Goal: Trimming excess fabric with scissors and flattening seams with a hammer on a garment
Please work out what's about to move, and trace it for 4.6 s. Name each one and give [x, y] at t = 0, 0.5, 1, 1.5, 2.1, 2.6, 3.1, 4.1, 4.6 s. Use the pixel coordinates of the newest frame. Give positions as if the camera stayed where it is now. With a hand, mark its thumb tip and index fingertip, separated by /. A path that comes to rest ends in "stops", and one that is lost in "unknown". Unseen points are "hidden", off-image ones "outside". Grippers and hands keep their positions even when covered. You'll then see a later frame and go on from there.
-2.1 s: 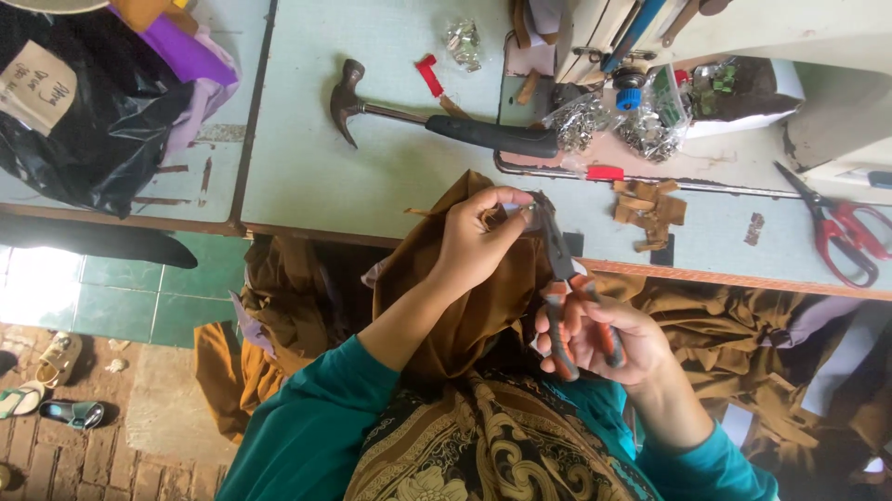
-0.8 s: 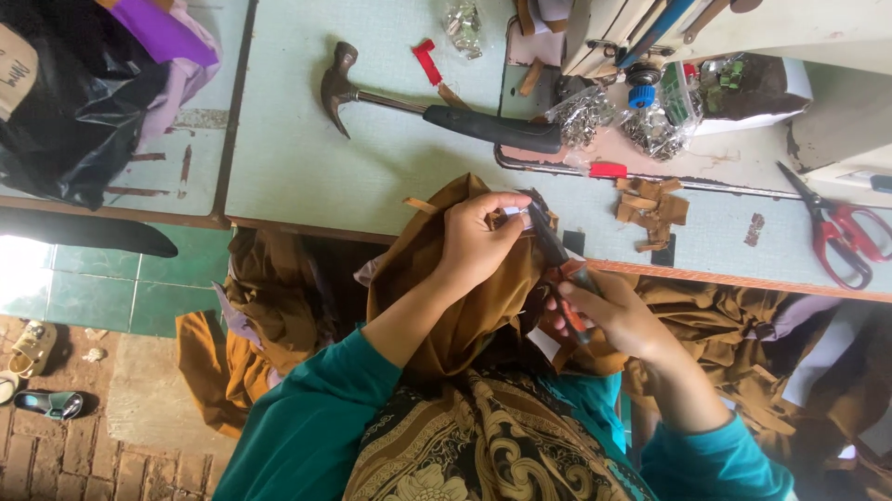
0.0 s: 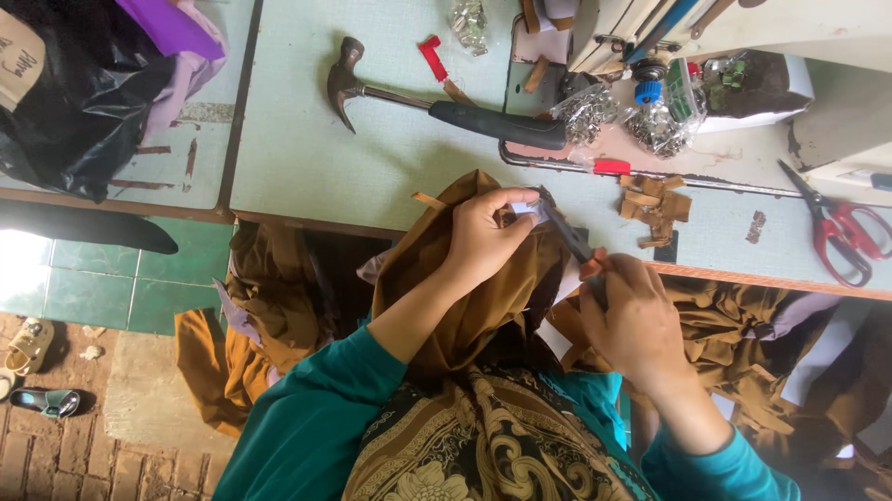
pliers with orange and grey handles: [591, 264] [586, 261] [575, 267] [572, 271] [737, 227] [739, 216] stops
brown garment: [474, 306] [474, 308] [472, 305] [474, 301] [482, 294] [463, 280] [468, 270] [463, 288] [466, 284]
left hand: [532, 216]/[537, 193] [530, 222]/[537, 197] [529, 224]/[537, 199] [530, 223]/[540, 200] [521, 210]/[520, 194] [470, 164]/[471, 149] [487, 164]/[493, 146] [475, 188]/[478, 179] [473, 194]/[481, 182]
right hand: [579, 287]/[600, 283] [580, 286]/[598, 289] [573, 297]/[589, 290] [567, 302]/[580, 318] [711, 245]/[746, 245] [591, 280]/[608, 217] [537, 293]/[514, 277] [510, 193]/[487, 186] [510, 193]/[496, 186]

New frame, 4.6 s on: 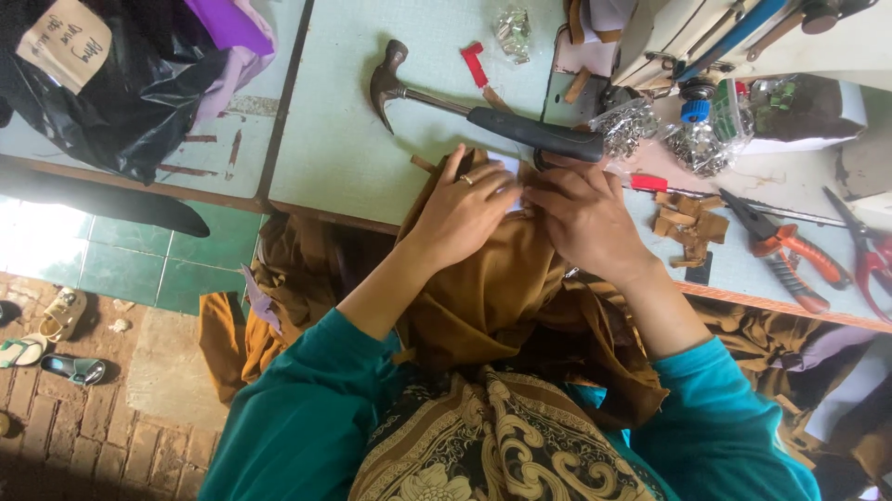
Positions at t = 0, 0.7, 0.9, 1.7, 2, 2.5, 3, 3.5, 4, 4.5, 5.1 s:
claw hammer with black handle: [477, 117] [477, 117] [478, 115] [624, 244] [613, 234] [611, 232] [608, 235] [600, 234] [609, 219] [483, 118] [479, 127]
brown garment: [495, 292] [492, 296] [494, 297] [495, 305] [495, 306] [494, 304] [496, 307] [494, 307] [496, 305] [490, 288] [491, 270]
left hand: [508, 203]/[517, 192] [519, 237]/[522, 198] [522, 249]/[525, 199] [526, 262]/[536, 200] [529, 263]/[537, 199] [527, 262]/[536, 199] [527, 265]/[539, 199] [527, 266]/[538, 200] [524, 271]/[537, 200] [479, 220]/[503, 210] [529, 165]/[517, 164]
right hand: [546, 205]/[533, 197] [531, 194]/[530, 196] [509, 131]/[511, 118] [623, 274]/[630, 222] [606, 265]/[611, 212] [614, 264]/[610, 209] [609, 267]/[606, 213] [604, 265]/[599, 213] [612, 245]/[612, 193] [487, 137]/[467, 106] [549, 128]/[529, 122]

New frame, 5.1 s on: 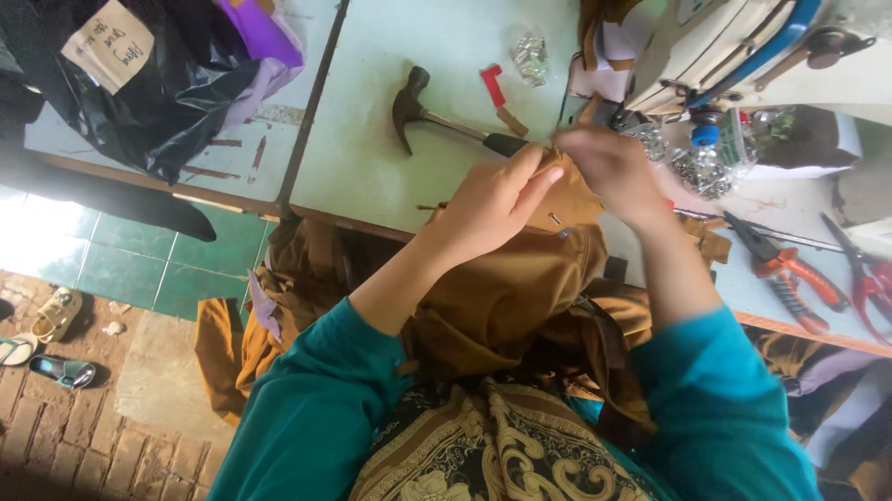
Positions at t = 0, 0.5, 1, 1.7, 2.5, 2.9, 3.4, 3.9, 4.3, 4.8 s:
red-handled scissors: [863, 276] [863, 276] [863, 276] [863, 276] [863, 276] [863, 276] [869, 284] outside [665, 249] [657, 245]
brown garment: [509, 278] [531, 295] [518, 269] [484, 302] [520, 279] [519, 279] [519, 266] [510, 271] [503, 267] [503, 266]
left hand: [551, 179]/[539, 177] [604, 179]/[594, 175] [540, 173]/[529, 141] [573, 237]/[561, 138] [606, 187]/[590, 189] [607, 206]/[588, 194] [597, 183]/[601, 181] [589, 175]/[586, 173] [589, 180]/[584, 177] [594, 182]/[588, 181]
right hand: [567, 146]/[549, 141] [602, 226]/[596, 239] [652, 297]/[643, 238] [623, 308]/[623, 310] [619, 268]/[619, 257] [646, 247]/[651, 242] [871, 302]/[890, 289] [869, 351]/outside [675, 254]/[698, 255] [673, 246]/[693, 252]

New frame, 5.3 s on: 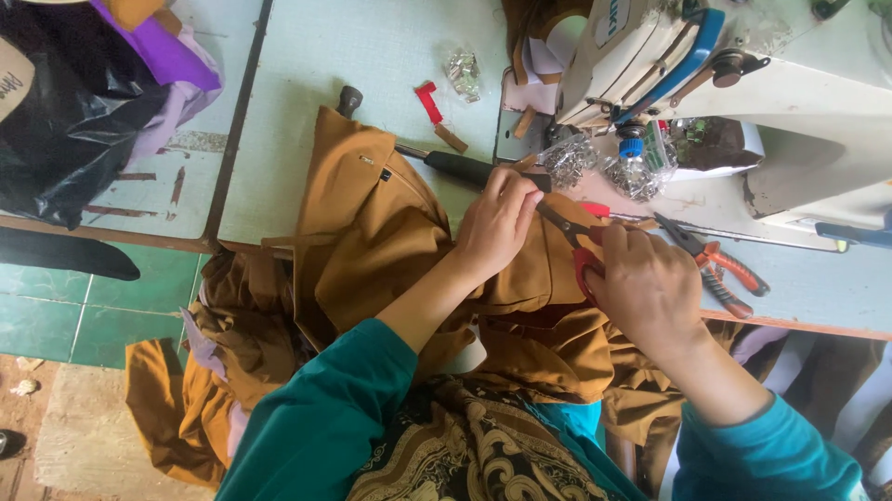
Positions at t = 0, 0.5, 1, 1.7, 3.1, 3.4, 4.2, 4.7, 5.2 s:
red-handled scissors: [584, 244] [596, 282] [563, 262] [632, 262] [620, 258] [619, 259] [475, 355] [559, 313] [569, 310]
brown garment: [453, 278] [441, 274] [445, 276] [443, 286] [446, 278] [452, 294] [415, 263] [408, 281] [413, 280]
left hand: [537, 197]/[531, 195] [534, 190]/[527, 191] [538, 197]/[531, 195] [529, 191]/[524, 183] [554, 235]/[541, 239] [537, 208]/[530, 205] [508, 268]/[525, 233] [499, 238]/[509, 215] [516, 257]/[534, 224]
right hand: [597, 275]/[621, 255] [587, 296]/[579, 309] [568, 250]/[534, 277] [599, 272]/[638, 263] [609, 270]/[631, 254] [609, 268]/[631, 254] [459, 339]/[467, 319] [524, 316]/[561, 305] [543, 315]/[570, 304]

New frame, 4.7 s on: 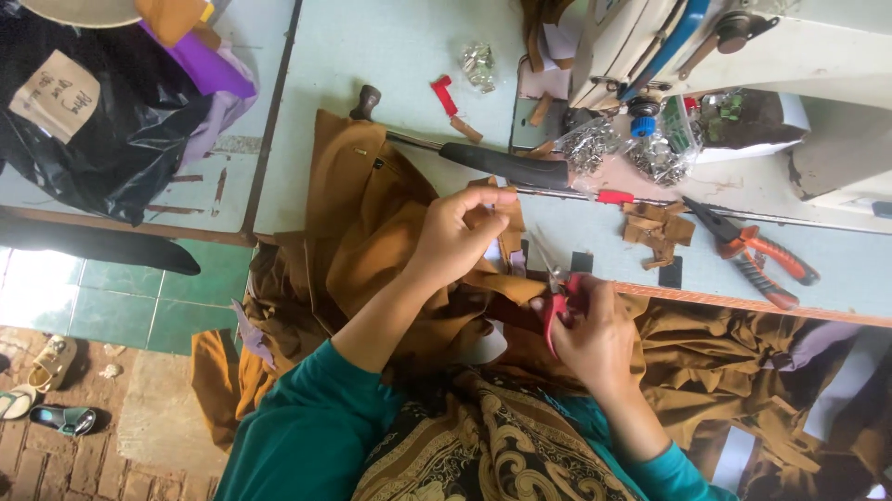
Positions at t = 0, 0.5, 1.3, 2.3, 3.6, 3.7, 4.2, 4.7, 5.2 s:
red-handled scissors: [559, 292] [565, 289] [571, 301] [570, 285] [569, 285] [573, 295] [566, 303] [572, 287] [597, 299]
left hand: [507, 222]/[517, 199] [523, 240]/[541, 206] [516, 246]/[536, 199] [527, 243]/[520, 187] [520, 253]/[520, 214] [522, 252]/[522, 212] [521, 246]/[501, 226] [535, 246]/[514, 220] [532, 236]/[544, 224]
right hand: [539, 302]/[579, 291] [558, 301]/[587, 290] [571, 310]/[593, 302] [568, 304]/[597, 290] [562, 297]/[584, 283] [565, 308]/[587, 290] [564, 311]/[586, 299] [562, 298]/[590, 284] [581, 307]/[620, 295]

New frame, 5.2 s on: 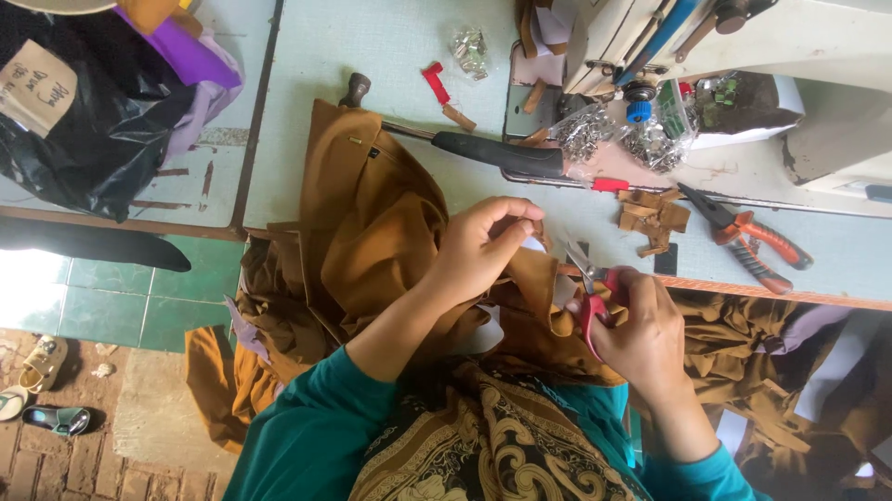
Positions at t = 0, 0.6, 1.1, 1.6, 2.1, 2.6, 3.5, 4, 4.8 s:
red-handled scissors: [592, 288] [594, 275] [596, 274] [626, 272] [572, 269] [673, 216] [638, 262] [600, 289] [616, 287]
brown garment: [415, 257] [426, 260] [426, 259] [426, 256] [435, 261] [475, 263] [460, 259] [456, 254] [455, 248]
left hand: [528, 226]/[539, 213] [557, 225]/[559, 209] [557, 224]/[548, 198] [530, 212]/[531, 192] [462, 200]/[455, 175] [520, 179]/[514, 182] [547, 244]/[537, 255] [546, 237]/[542, 238] [547, 257]/[551, 257]
right hand: [577, 297]/[616, 284] [591, 289]/[621, 275] [594, 284]/[615, 282] [579, 286]/[605, 267] [561, 267]/[577, 252] [612, 234]/[657, 225] [622, 276]/[662, 255] [596, 320]/[617, 297] [615, 305]/[642, 303]

